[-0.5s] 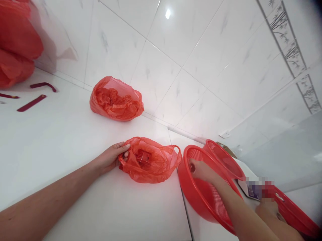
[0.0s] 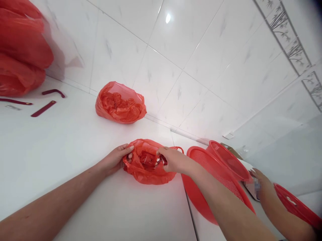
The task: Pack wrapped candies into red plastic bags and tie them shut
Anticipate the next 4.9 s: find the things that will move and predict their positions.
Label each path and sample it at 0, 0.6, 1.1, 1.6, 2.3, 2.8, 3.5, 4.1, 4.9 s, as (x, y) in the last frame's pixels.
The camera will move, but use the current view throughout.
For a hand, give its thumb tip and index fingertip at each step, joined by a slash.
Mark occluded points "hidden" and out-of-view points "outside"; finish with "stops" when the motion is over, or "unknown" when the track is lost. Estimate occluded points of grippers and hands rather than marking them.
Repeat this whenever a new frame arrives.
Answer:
red plastic bag: (149, 163) (164, 183) hidden (228, 229) (181, 159) (176, 155) (194, 165) (188, 161) (187, 163)
dark red candy with white label: (162, 160) (159, 166) hidden hidden hidden hidden hidden hidden hidden
left hand: (134, 147)/(130, 156) (136, 154)/(134, 140) (163, 106)/(167, 87) (118, 178)/(115, 148) (146, 146)/(145, 140) (146, 140)/(145, 138) (149, 150)/(147, 148) (151, 150)/(151, 150) (151, 148)/(153, 149)
right hand: (166, 169)/(158, 158) (183, 150)/(188, 154) (221, 139)/(219, 147) (169, 196)/(185, 171) (167, 148)/(164, 147) (172, 150)/(166, 146) (179, 149)/(175, 155) (165, 157)/(156, 147) (165, 153)/(154, 155)

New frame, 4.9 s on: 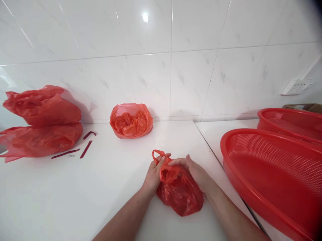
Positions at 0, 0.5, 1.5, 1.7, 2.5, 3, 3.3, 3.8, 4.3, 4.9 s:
red plastic bag: (180, 189) (182, 187) (183, 169) (186, 178) (54, 172) stops
red plastic bag: hidden hidden hidden hidden hidden hidden (133, 115) (105, 84) (194, 185) (199, 195)
open red bag of spare bags: (131, 121) (131, 121) (131, 121) (131, 121) (131, 121) (139, 133) (144, 141) (148, 135) (128, 120) (128, 120)
left hand: (166, 156)/(172, 155) (173, 166)/(180, 163) (159, 161)/(157, 146) (182, 183)/(179, 156) (117, 148)/(111, 135) unknown
right hand: (182, 159)/(172, 164) (181, 164)/(178, 159) (202, 148)/(200, 147) (187, 154)/(185, 159) (185, 157)/(182, 158) (188, 156)/(184, 156) (182, 156)/(182, 147) (155, 162)/(149, 152) (188, 150)/(180, 149) (199, 141)/(186, 143)

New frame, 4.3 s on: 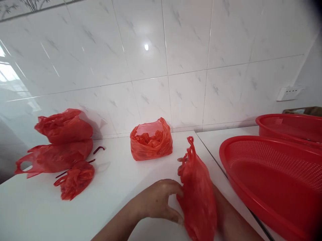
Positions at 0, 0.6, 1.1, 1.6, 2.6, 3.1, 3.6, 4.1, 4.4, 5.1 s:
red plastic bag: (197, 194) (205, 206) (189, 191) (177, 163) (170, 161) (175, 164) (178, 168) (183, 179) (182, 176) (183, 179)
left hand: (183, 220)/(187, 199) (163, 159)/(163, 151) (176, 166)/(175, 163) (170, 163)/(167, 166) (144, 156)/(146, 156) (146, 153)/(152, 153) (171, 172)/(178, 165) (169, 194)/(182, 185) (168, 173)/(174, 172) (158, 166)/(159, 166)
right hand: (189, 159)/(182, 159) (200, 150)/(188, 153) (197, 150)/(192, 156) (181, 158)/(180, 159) (198, 153)/(200, 151) (187, 161)/(190, 162) unknown

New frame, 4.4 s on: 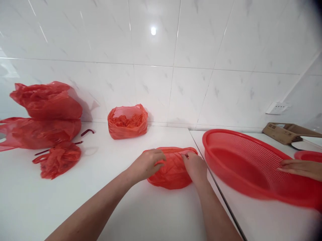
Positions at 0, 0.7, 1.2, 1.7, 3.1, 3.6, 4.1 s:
red plastic bag: (171, 168) (172, 171) (169, 167) (170, 170) (171, 172) (171, 172) (174, 174)
red plastic colander basket: (309, 157) (309, 157) (273, 187) (286, 201) (284, 211) stops
red and white patterned candy packets: hidden (224, 172) (224, 172) (224, 172) (224, 172) (221, 159) (219, 153)
left hand: (159, 163)/(165, 164) (149, 156)/(150, 157) (149, 156)/(149, 156) stops
right hand: (184, 155)/(184, 158) (227, 186)/(228, 172) outside/(243, 221) (277, 230)/(265, 218) unknown

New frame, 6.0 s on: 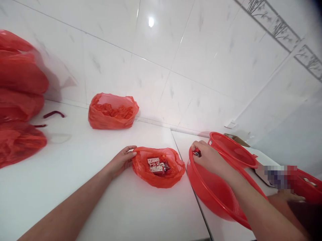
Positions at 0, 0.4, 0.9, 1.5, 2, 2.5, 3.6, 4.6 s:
red plastic bag: (158, 167) (155, 168) (156, 167) (167, 160) (164, 163) (151, 164) (151, 164) (150, 179)
dark shiny wrapped candy: (197, 153) (164, 169) (164, 169) hidden hidden hidden hidden hidden
left hand: (137, 152)/(137, 148) (136, 153)/(136, 149) (135, 151)/(135, 149) (147, 135)/(141, 126) (144, 124)/(142, 113) (138, 166)/(141, 150) (143, 151)/(145, 150) (145, 156)/(140, 162)
right hand: (191, 156)/(188, 155) (171, 169)/(166, 158) (180, 166)/(180, 165) (198, 137)/(197, 140) (208, 140)/(205, 139) (165, 158)/(163, 144) (162, 155)/(157, 151) (161, 152)/(151, 153)

